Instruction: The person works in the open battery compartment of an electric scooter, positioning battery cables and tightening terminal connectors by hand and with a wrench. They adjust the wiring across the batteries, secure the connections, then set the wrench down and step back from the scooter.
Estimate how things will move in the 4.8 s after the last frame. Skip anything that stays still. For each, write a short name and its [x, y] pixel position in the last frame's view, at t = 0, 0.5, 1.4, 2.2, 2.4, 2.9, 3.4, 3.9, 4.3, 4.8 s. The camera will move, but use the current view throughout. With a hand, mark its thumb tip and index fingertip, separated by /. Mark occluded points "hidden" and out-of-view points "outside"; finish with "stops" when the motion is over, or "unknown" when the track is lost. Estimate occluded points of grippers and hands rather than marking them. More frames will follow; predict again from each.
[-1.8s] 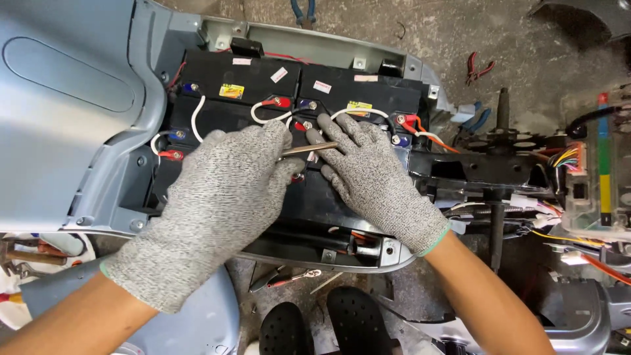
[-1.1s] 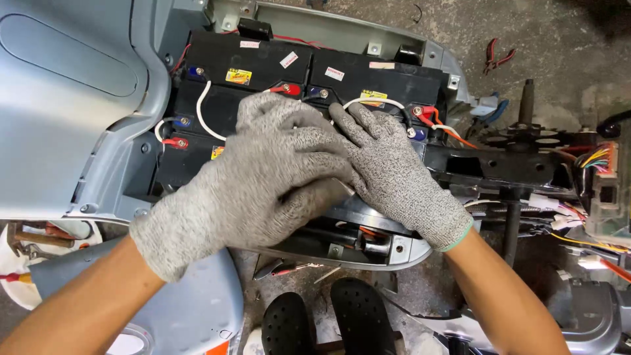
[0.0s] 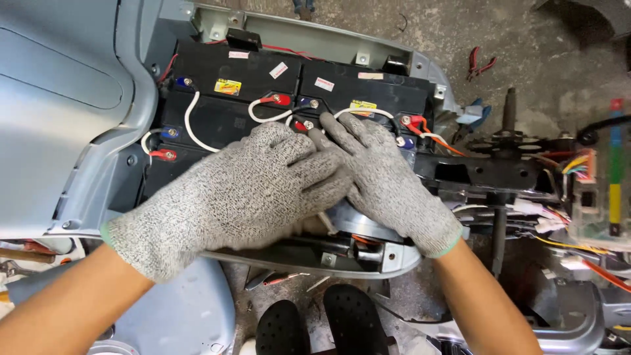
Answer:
metal T-handle socket wrench: [323, 219] [376, 164] [465, 73] [492, 176] [481, 159] [454, 119] [431, 84] [474, 87] [493, 74] [471, 86]
left hand: [317, 229]/[337, 184] [402, 107]/[419, 87] [431, 97]/[433, 71] [475, 173]/[448, 145] [452, 174]/[415, 159] [422, 185]/[391, 167] [386, 116]/[437, 87] [448, 97]/[482, 64] [498, 97]/[486, 65] [495, 107]/[456, 92]
right hand: [339, 179]/[317, 131] [403, 90]/[404, 54] [414, 123]/[412, 117] [389, 107]/[373, 66] [391, 103]/[373, 67] [386, 119]/[361, 75] [413, 90]/[404, 67] [411, 131]/[416, 110] [415, 147]/[424, 124] [414, 141]/[424, 115]

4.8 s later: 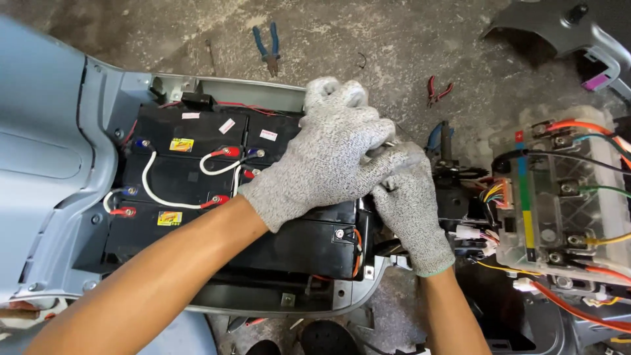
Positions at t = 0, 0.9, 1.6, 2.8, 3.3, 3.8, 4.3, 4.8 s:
metal T-handle socket wrench: [385, 144] [374, 131] [367, 133] [286, 95] [235, 115] [247, 96] [258, 100] [269, 104]
left hand: [406, 162]/[374, 148] [358, 149]/[361, 133] [329, 143]/[347, 126] [247, 119]/[266, 101] [221, 139]/[218, 113] [245, 128]/[227, 114] [254, 116]/[249, 112] [303, 145]/[290, 126]
right hand: [365, 183]/[371, 158] [405, 203]/[413, 161] [358, 179]/[365, 153] [356, 176]/[368, 154] [351, 178]/[363, 156] [270, 174]/[268, 140] [262, 160]/[252, 129] [287, 125]/[279, 106]

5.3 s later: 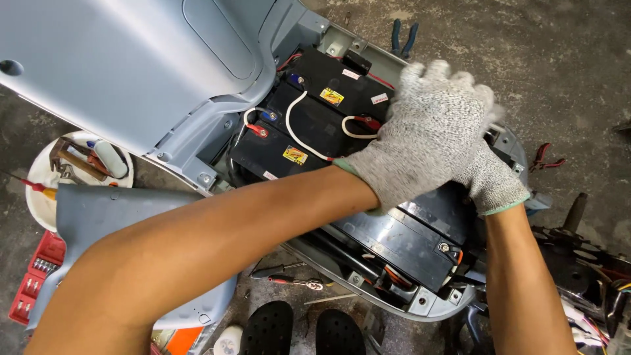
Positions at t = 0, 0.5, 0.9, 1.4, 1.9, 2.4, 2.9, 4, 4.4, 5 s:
metal T-handle socket wrench: [491, 116] [455, 129] [464, 146] [452, 126] [458, 128] [463, 147] hidden [461, 153] [364, 159] [388, 142]
left hand: [483, 119]/[475, 101] [491, 144]/[461, 125] [450, 147]/[470, 125] [421, 130]/[433, 112] [429, 137]/[442, 112] [456, 172]/[456, 139] [470, 172]/[471, 158] [427, 152]/[456, 139] [317, 190]/[357, 137] [346, 157]/[386, 126]
right hand: [414, 151]/[413, 123] [420, 141]/[423, 109] [416, 147]/[415, 119] [416, 145]/[410, 125] [413, 145]/[414, 114] [428, 162]/[424, 129] [425, 163]/[423, 133] [412, 147]/[412, 126] [378, 183]/[365, 162] [364, 172]/[353, 147]

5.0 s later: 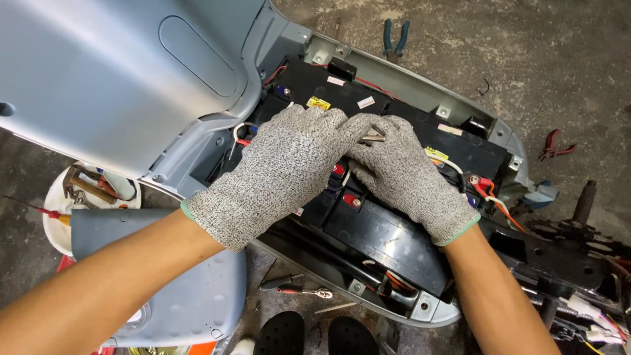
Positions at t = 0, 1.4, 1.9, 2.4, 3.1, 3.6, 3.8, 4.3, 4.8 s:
metal T-handle socket wrench: [367, 138] hidden hidden hidden hidden [369, 156] [379, 180] [422, 225] [411, 225]
left hand: [327, 157]/[363, 122] [385, 176]/[368, 160] [369, 188]/[368, 186] [379, 199]/[384, 186] [359, 199]/[366, 189] [338, 170]/[367, 135] [354, 201]/[368, 163] [389, 230]/[396, 198] [405, 249]/[404, 214]
right hand: [352, 170]/[339, 146] [360, 188]/[350, 163] [355, 190]/[342, 160] [328, 173]/[311, 154] [339, 163]/[323, 140] [395, 166]/[375, 137] [402, 205]/[384, 177] [384, 254]/[389, 230] [380, 253]/[382, 225]

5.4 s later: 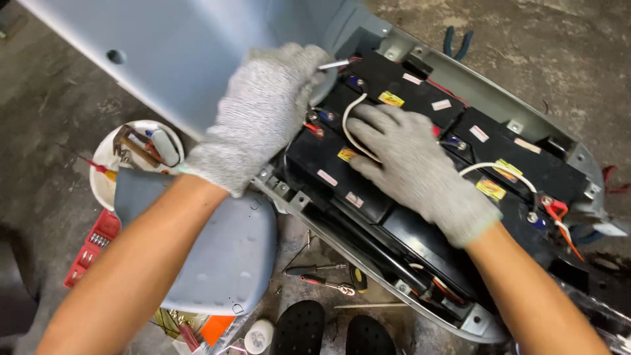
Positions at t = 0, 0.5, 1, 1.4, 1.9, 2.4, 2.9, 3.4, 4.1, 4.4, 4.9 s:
metal T-handle socket wrench: [330, 65] [335, 76] [344, 135] [338, 116] [332, 92] [326, 69] [320, 62] [325, 52] [332, 64] [331, 62] [320, 36]
left hand: [311, 83]/[321, 63] [317, 100]/[317, 79] [357, 125]/[349, 113] [354, 117]/[326, 121] [363, 115]/[336, 116] [307, 92]/[314, 61] [305, 94]/[303, 64] [311, 104]/[308, 45] [328, 91]/[315, 74] [332, 85]/[317, 73] [316, 59]/[309, 44]
right hand: [355, 162]/[356, 121] [327, 151]/[317, 111] [330, 147]/[321, 110] [327, 158]/[314, 108] [330, 150]/[325, 99] [333, 152]/[322, 106] [328, 153]/[313, 118] [325, 152]/[312, 109] [325, 153]/[316, 118] [324, 152]/[315, 116] [327, 152]/[318, 105]

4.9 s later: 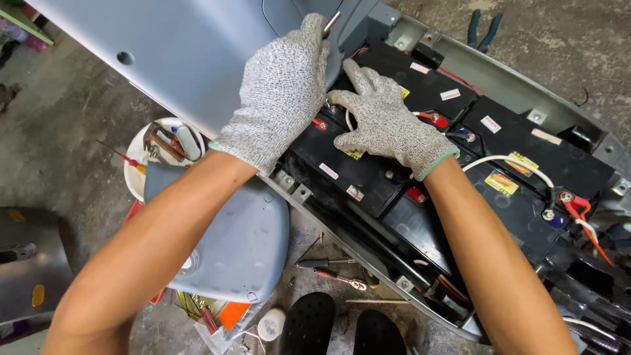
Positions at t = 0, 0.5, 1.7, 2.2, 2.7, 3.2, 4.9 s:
metal T-handle socket wrench: [329, 25] [336, 33] [339, 26] [364, 55] hidden hidden hidden
left hand: [325, 50]/[318, 34] [335, 50]/[325, 44] [331, 57]/[323, 42] [350, 78]/[348, 58] [372, 71]/[356, 68] [379, 86]/[353, 90] [439, 47]/[423, 27]
right hand: [340, 147]/[331, 97] [331, 148]/[337, 91] [330, 147]/[336, 85] [332, 142]/[338, 81] [329, 147]/[339, 83] [329, 152]/[335, 95] [352, 98]/[383, 51]

